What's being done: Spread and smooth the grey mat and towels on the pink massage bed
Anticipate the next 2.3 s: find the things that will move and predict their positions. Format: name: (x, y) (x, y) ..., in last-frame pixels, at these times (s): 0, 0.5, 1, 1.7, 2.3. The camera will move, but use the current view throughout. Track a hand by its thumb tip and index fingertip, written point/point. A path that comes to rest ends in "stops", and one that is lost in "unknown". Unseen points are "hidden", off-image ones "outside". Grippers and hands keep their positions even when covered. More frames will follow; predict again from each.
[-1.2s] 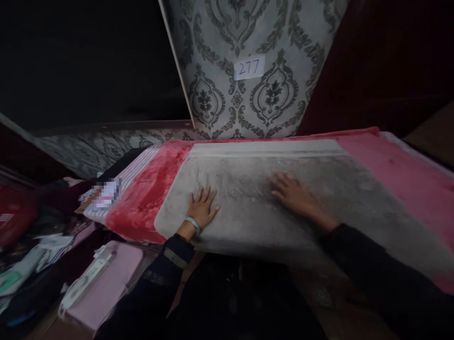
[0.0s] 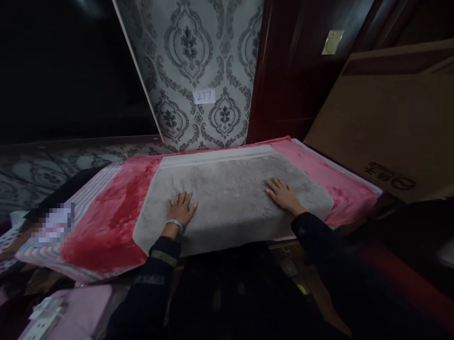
left hand: (195, 204)/(191, 194) (229, 214)/(230, 199) (234, 196)/(233, 184) (224, 193)/(221, 183) (223, 193)/(221, 184)
right hand: (267, 190)/(265, 182) (267, 193)/(265, 185) (267, 193)/(266, 185) (245, 187)/(247, 179) (282, 201)/(289, 193)

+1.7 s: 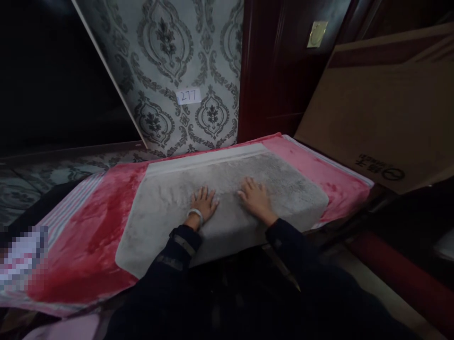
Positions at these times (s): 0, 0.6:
right hand: (238, 192)/(240, 183) (278, 202)/(284, 194)

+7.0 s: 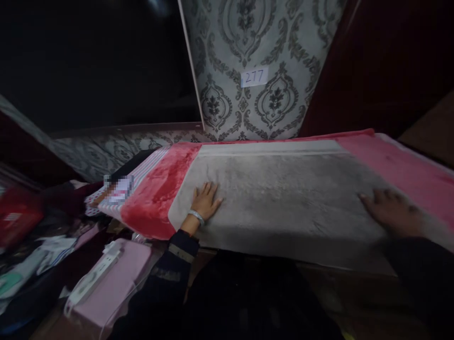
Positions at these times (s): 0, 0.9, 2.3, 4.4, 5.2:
left hand: (219, 199)/(215, 186) (224, 199)/(223, 188) (226, 197)/(224, 186) (214, 195)/(208, 185) (229, 182)/(227, 172)

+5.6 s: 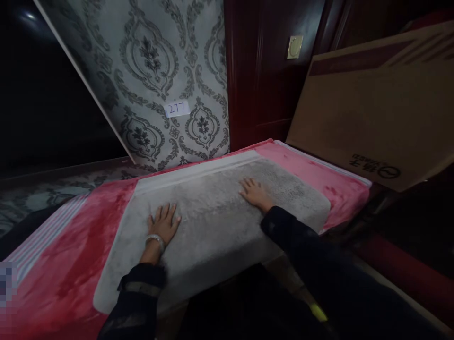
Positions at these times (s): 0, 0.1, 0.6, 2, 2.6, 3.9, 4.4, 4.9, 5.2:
left hand: (177, 217)/(174, 206) (176, 218)/(174, 206) (176, 216)/(174, 205) (177, 214)/(174, 204) (144, 264)/(141, 247) (135, 288)/(128, 257) (202, 234)/(198, 216) stops
right hand: (239, 191)/(239, 182) (260, 187)/(261, 179) (253, 178)/(254, 171) (272, 196)/(273, 187) (310, 200)/(308, 192) (310, 217)/(302, 197) (243, 222)/(237, 208) (281, 218)/(274, 205) (272, 200)/(271, 191)

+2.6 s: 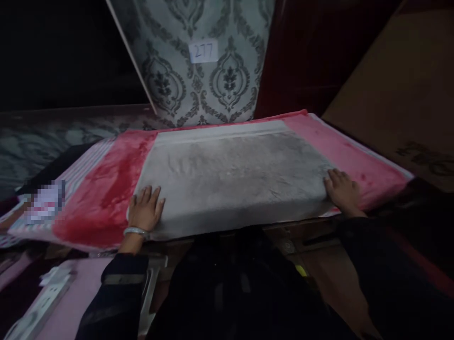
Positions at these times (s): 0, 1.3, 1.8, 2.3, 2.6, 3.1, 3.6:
left hand: (161, 200)/(158, 188) (153, 216)/(147, 193) (212, 187)/(210, 172) (214, 188)/(212, 176) (213, 188)/(211, 176) (187, 186)/(183, 175) (155, 193)/(152, 183)
right hand: (326, 178)/(326, 171) (320, 194)/(318, 174) (252, 185)/(248, 172) (290, 189)/(286, 177) (286, 171)/(287, 163) (308, 170)/(311, 163) (323, 174)/(323, 171)

